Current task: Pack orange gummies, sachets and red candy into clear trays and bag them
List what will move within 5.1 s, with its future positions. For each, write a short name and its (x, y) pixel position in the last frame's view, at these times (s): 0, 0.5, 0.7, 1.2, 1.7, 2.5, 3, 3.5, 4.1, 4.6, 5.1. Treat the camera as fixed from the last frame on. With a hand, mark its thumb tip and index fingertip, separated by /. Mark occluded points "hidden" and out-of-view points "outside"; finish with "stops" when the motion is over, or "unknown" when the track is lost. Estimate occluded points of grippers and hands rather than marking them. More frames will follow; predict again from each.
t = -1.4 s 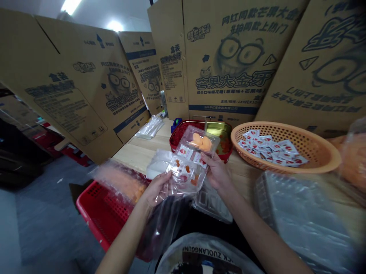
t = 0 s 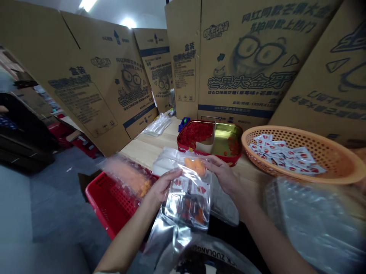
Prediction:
filled clear candy tray: (190, 193) (181, 206) (177, 216) (174, 211) (174, 213) (147, 192) (146, 191) (146, 191) (145, 194) (146, 193) hidden
clear plastic bag: (178, 213) (178, 209) (174, 217) (174, 210) (173, 214) (147, 192) (146, 190) (146, 190) (145, 193) (146, 192) hidden
left hand: (182, 173)/(186, 173) (177, 174)/(182, 168) (175, 176)/(179, 168) (168, 178)/(175, 169) (148, 205)/(135, 183) (143, 199)/(142, 198) (140, 196)/(143, 196) (139, 198)/(141, 195) (145, 205)/(139, 197) (148, 204)/(144, 195) unknown
right hand: (204, 162)/(201, 159) (193, 172)/(192, 173) (185, 183)/(183, 187) (184, 181)/(183, 168) (182, 198)/(187, 201) (150, 181)/(150, 185) (152, 182)/(152, 185) (153, 188)/(148, 188) (152, 189)/(152, 192) (188, 184)/(183, 178) (313, 191)/(309, 189)

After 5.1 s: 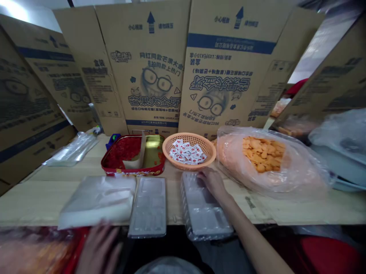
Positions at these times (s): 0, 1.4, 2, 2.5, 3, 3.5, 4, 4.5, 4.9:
clear compartment tray: (205, 204) (197, 197) (195, 191) (199, 193) (203, 196) (196, 192) (198, 192) (196, 191) (195, 190)
orange gummy: hidden hidden hidden hidden (203, 164) (195, 169) (197, 172) (195, 171) (192, 170)
right hand: (200, 175)/(199, 174) (249, 146)/(246, 144) (262, 145)/(255, 143) (262, 143)/(259, 144) (203, 164)/(203, 164) (245, 138)/(243, 138) (231, 147)/(228, 146) (238, 144)/(237, 143) (241, 140)/(238, 138)

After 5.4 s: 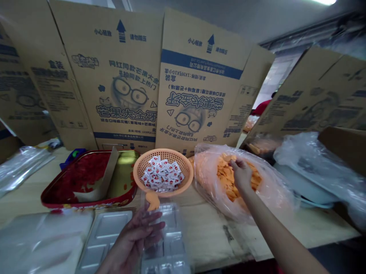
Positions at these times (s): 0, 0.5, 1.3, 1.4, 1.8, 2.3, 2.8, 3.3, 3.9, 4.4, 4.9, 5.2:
clear compartment tray: (156, 231) (156, 237) (105, 232) (103, 232) (99, 235) (92, 240) (86, 247) (79, 243) (47, 243) (39, 235) (40, 232) (41, 231)
orange gummy: (153, 201) (148, 204) (99, 206) (97, 206) (94, 208) (86, 211) (75, 217) (62, 221) (23, 226) (11, 227) (12, 224) (14, 221)
orange gummy: hidden (162, 200) (113, 200) (111, 201) (108, 202) (100, 206) (89, 211) (78, 211) (46, 213) (33, 214) (32, 211) (33, 209)
white and red sachet: hidden hidden hidden hidden hidden (87, 228) (73, 243) (62, 244) (22, 254) (12, 249) (17, 241) (18, 238)
white and red sachet: hidden hidden hidden hidden hidden hidden (105, 203) (92, 221) (61, 226) (50, 222) (48, 218) (50, 216)
left hand: (152, 227)/(148, 204) (146, 239)/(147, 207) (91, 238)/(97, 210) (90, 237)/(96, 209) (85, 239)/(93, 212) (80, 257)/(91, 216) (64, 266)/(78, 220) (56, 265)/(67, 222) (12, 272)/(24, 233) (6, 260)/(11, 233) (12, 254)/(18, 225) (16, 251)/(19, 223)
right hand: (231, 158)/(230, 160) (161, 192)/(157, 192) (157, 188)/(151, 176) unknown

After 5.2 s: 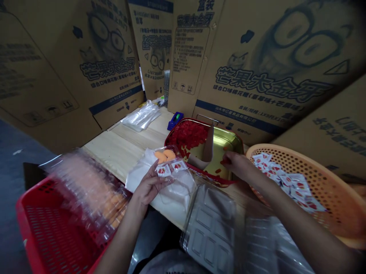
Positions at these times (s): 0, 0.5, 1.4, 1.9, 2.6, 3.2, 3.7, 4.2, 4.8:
clear compartment tray: (174, 174) (175, 175) (175, 174) (174, 176) (176, 175) (171, 173) (168, 173) (168, 177) (162, 193)
orange gummy: (161, 157) (162, 157) (161, 158) (161, 157) (163, 155) (157, 155) (154, 155) (154, 159) (150, 172)
orange gummy: (169, 155) (171, 155) (170, 155) (170, 155) (172, 154) (167, 152) (163, 153) (163, 157) (160, 169)
white and red sachet: (163, 170) (165, 171) (164, 171) (164, 170) (165, 170) (161, 169) (158, 169) (157, 173) (152, 188)
white and red sachet: (178, 166) (180, 167) (179, 166) (179, 166) (180, 166) (176, 164) (172, 164) (171, 168) (170, 184)
round orange-red candy: hidden (190, 185) (189, 185) (190, 185) (191, 185) (187, 182) (183, 182) (183, 186) (182, 208)
small orange-red candy: hidden hidden (169, 188) (169, 187) (170, 186) (166, 185) (163, 185) (162, 190) (158, 210)
small orange-red candy: hidden hidden hidden (186, 183) (171, 193) (167, 192) (164, 191) (163, 197) (158, 219)
red candy pieces: hidden hidden hidden hidden hidden hidden (182, 143) (171, 187) (169, 207)
left hand: (166, 180)/(160, 158) (166, 180)/(161, 158) (166, 179)/(160, 158) (166, 179)/(162, 158) (167, 178)/(161, 157) (162, 176)/(157, 158) (159, 176)/(154, 158) (157, 181)/(154, 161) (153, 200)/(150, 174)
right hand: (227, 163)/(225, 164) (192, 183)/(187, 187) (224, 167)/(220, 166) (189, 184)/(186, 188) (225, 156)/(221, 154) (190, 146)/(189, 146) (184, 149)/(181, 149) (195, 178)/(192, 183) (208, 189)/(207, 179)

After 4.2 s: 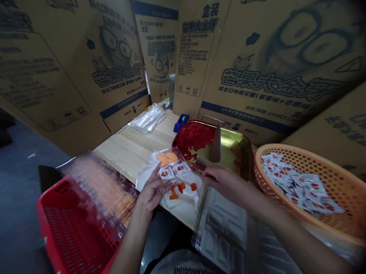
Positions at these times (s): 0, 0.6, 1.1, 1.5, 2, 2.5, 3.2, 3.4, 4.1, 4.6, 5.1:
clear compartment tray: (177, 177) (173, 193) (166, 201) (166, 203) (183, 221) (186, 212) (239, 219) (248, 222) (256, 218) (277, 170) (260, 157)
orange gummy: (163, 160) (160, 173) (151, 179) (153, 181) (171, 189) (174, 183) (225, 178) (236, 179) (254, 172) (300, 143) (289, 133)
orange gummy: (172, 158) (170, 170) (161, 177) (163, 178) (174, 180) (185, 183) (242, 184) (254, 186) (275, 182) (316, 158) (304, 148)
white and red sachet: (166, 174) (164, 189) (155, 197) (155, 198) (172, 211) (174, 205) (222, 201) (231, 203) (241, 198) (267, 153) (251, 142)
white and red sachet: (181, 168) (180, 184) (171, 191) (171, 193) (190, 210) (194, 205) (251, 215) (264, 218) (276, 217) (297, 181) (272, 165)
round orange-red candy: (193, 186) (194, 208) (185, 215) (184, 220) (203, 250) (207, 244) (263, 263) (273, 267) (276, 269) (270, 203) (240, 185)
small orange-red candy: (173, 190) (170, 210) (162, 219) (161, 221) (174, 240) (176, 234) (221, 233) (230, 233) (234, 231) hidden hidden
small orange-red candy: (174, 197) (170, 218) (162, 228) (160, 230) (173, 250) (175, 244) (218, 243) (227, 243) (229, 240) hidden hidden
red candy pieces: (181, 187) (180, 207) (172, 215) (171, 217) (186, 240) (189, 234) (237, 242) (246, 244) (250, 244) (255, 182) (233, 166)
clear tray lid: (223, 230) (223, 230) (222, 228) (224, 232) (187, 216) (187, 210) (236, 215) (245, 218) (251, 213) (277, 171) (263, 158)
clear plastic bag: hidden hidden hidden hidden (150, 182) (150, 182) (150, 182) (175, 192) (208, 207) (210, 271) (232, 269)
left hand: (168, 181)/(163, 162) (165, 200)/(160, 175) (156, 208)/(151, 180) (155, 210)/(152, 180) (166, 206)/(171, 188) (174, 212)/(171, 183) (177, 178)/(182, 173) (177, 177)/(180, 177) (198, 180)/(187, 168) (203, 194)/(198, 198) (210, 208)/(194, 193)
right hand: (205, 178)/(202, 183) (217, 189)/(216, 180) (218, 189)/(216, 183) (224, 183)/(223, 190) (169, 167)/(174, 170) (192, 176)/(192, 170) (245, 196)/(232, 188) (256, 199)/(244, 191) (277, 197)/(267, 188) (313, 166)/(302, 155) (298, 153)/(289, 146)

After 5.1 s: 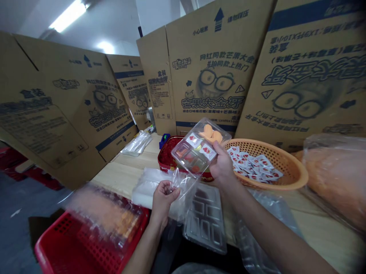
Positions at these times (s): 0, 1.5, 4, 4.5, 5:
clear compartment tray: (201, 148) (188, 167) (54, 226) hidden hidden
orange gummy: (208, 132) (189, 145) hidden hidden hidden
orange gummy: (216, 138) (199, 148) hidden hidden hidden
white and red sachet: (194, 141) (180, 161) hidden hidden hidden
white and red sachet: (208, 151) (197, 168) hidden hidden hidden
round orange-red candy: (196, 169) (192, 190) hidden hidden hidden
red candy pieces: (189, 158) (182, 183) hidden hidden hidden
clear tray lid: (201, 148) (188, 167) (54, 226) hidden hidden
clear plastic bag: (178, 202) (169, 223) (54, 224) hidden hidden
left hand: (180, 189)/(172, 184) (173, 187)/(171, 181) (32, 229)/(28, 231) unknown
right hand: (214, 141)/(212, 138) (197, 156)/(196, 147) unknown

